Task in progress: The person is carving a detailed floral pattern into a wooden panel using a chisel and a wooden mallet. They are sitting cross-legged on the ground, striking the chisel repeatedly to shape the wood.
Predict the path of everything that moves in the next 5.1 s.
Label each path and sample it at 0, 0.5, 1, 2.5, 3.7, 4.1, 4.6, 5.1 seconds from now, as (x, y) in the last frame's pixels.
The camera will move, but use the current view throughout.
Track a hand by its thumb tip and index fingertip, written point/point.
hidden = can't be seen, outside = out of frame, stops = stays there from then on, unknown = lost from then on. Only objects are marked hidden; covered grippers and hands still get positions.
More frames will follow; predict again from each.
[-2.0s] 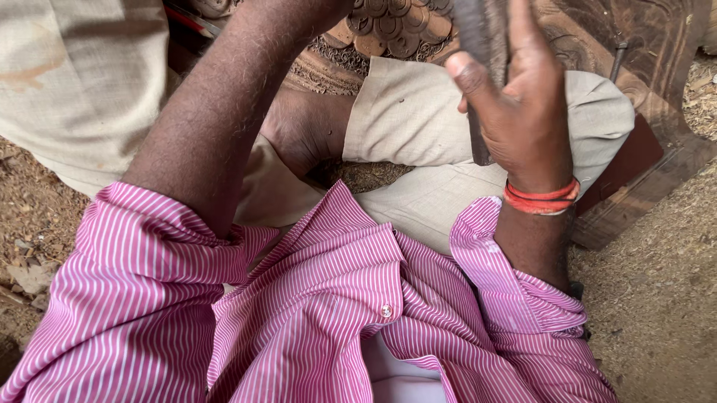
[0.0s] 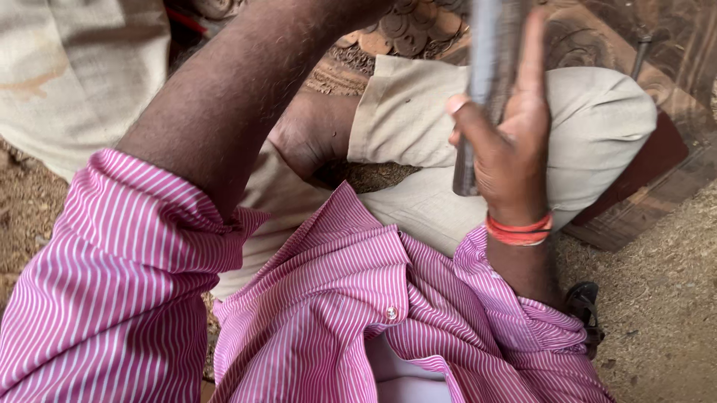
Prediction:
dark wooden stick mallet: (488, 62) (472, 63) (456, 67) (519, 65) (465, 70) (462, 66) (494, 73) (445, 82)
thin metal chisel: hidden hidden hidden (408, 15) (389, 28) (386, 30) (382, 24) (374, 37)
right hand: (458, 99)/(545, 16) (441, 108)/(521, 40) (425, 126)/(492, 55) (461, 125)/(530, 78) (436, 138)/(493, 89) (435, 134)/(489, 91) (443, 132)/(493, 93) (433, 131)/(476, 84)

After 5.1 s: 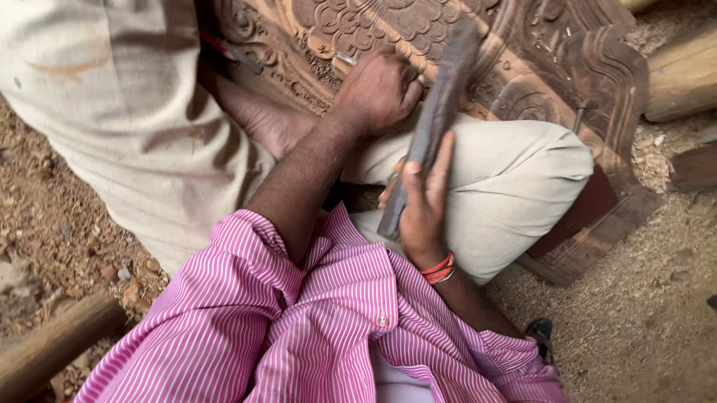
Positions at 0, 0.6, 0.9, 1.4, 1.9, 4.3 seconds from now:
dark wooden stick mallet: (434, 121) (466, 110) (462, 105) (449, 103) (443, 97) (333, 6)
thin metal chisel: (375, 71) (405, 35) (365, 28) (304, 18) hidden (298, 5)
left hand: (423, 79)/(409, 87) (415, 50)/(400, 40) outside (324, 31)/(314, 24) (314, 13)/(295, 14) (313, 14)/(292, 6)
right hand: (419, 161)/(458, 127) (444, 147)/(478, 117) (438, 145)/(475, 115) (431, 141)/(467, 110) (412, 147)/(461, 107) (332, 36)/outside

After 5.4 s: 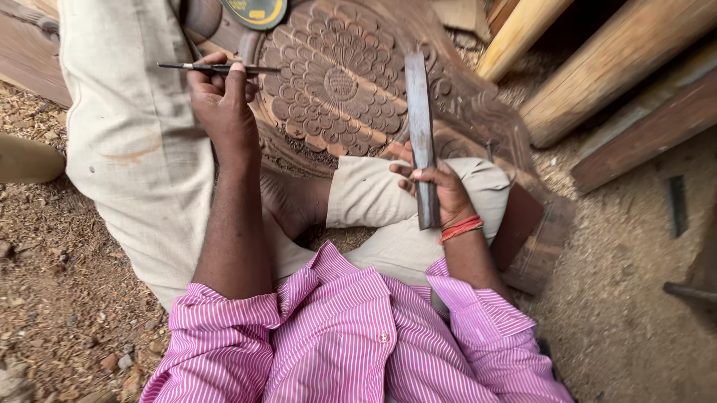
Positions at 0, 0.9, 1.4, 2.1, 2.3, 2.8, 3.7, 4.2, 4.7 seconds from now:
dark wooden stick mallet: (421, 137) (429, 164) (422, 160) (410, 144) (405, 134) (404, 119) (424, 126) (402, 135) (425, 136)
thin metal chisel: (220, 68) (208, 71) (315, 122) (343, 96) (343, 98) (340, 104) (349, 102) (354, 102) (364, 103)
left hand: (235, 64)/(221, 54) (225, 65)/(213, 55) (319, 129)/(313, 128) (336, 106)/(336, 92) (333, 107)/(333, 98) (328, 111)/(328, 100) (328, 108)/(335, 99) (336, 110)/(341, 105) (341, 115)/(342, 111)
right hand: (419, 174)/(409, 146) (408, 204)/(414, 180) (402, 183)/(406, 174) (391, 167)/(399, 144) (391, 162)/(410, 130) (395, 140)/(427, 102) (413, 142)/(441, 113) (402, 154)/(428, 122) (413, 149)/(438, 122)

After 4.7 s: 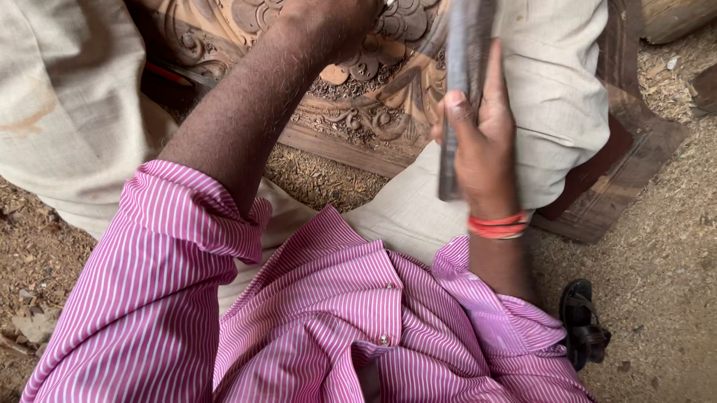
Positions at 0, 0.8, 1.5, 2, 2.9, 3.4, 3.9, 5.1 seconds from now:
dark wooden stick mallet: (465, 69) (448, 74) (442, 93) (437, 94) (374, 63) (356, 57) (351, 35) outside
thin metal chisel: (387, 6) (398, 28) (397, 44) (360, 42) (298, 38) hidden hidden hidden
left hand: (355, 28)/(357, 21) (381, 52)/(350, 42) (372, 60)/(361, 50) (295, 44)/(286, 32) (292, 38)/(286, 36) unknown
right hand: (442, 96)/(491, 42) (441, 116)/(483, 70) (431, 132)/(463, 90) (426, 130)/(454, 88) (361, 146)/(389, 66) (349, 130)/(372, 37) (359, 67)/outside (356, 28)/outside

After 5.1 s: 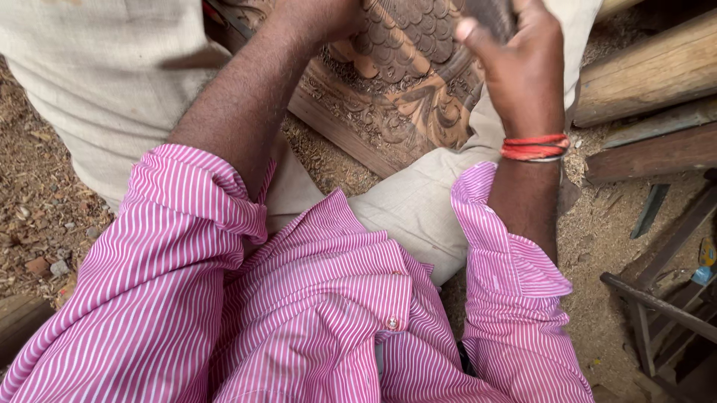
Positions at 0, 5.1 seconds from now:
dark wooden stick mallet: (490, 16) (405, 12)
left hand: (354, 16)/(345, 9) (330, 28)/(315, 25)
right hand: (456, 28)/outside (429, 37)/(432, 4)

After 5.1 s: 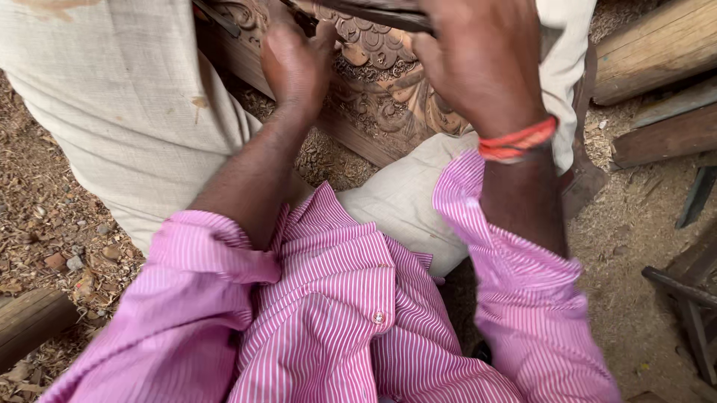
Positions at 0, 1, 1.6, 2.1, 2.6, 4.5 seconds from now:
dark wooden stick mallet: (387, 11) (485, 87) (490, 81) (497, 84) (458, 82) (459, 101)
thin metal chisel: (303, 19) hidden hidden (417, 39) (414, 46) hidden
right hand: (415, 37)/(415, 2) (474, 99)/(473, 73) (451, 93)/(513, 70) (449, 99)/(515, 86) (432, 104)/(494, 80) (417, 137)/(460, 117)

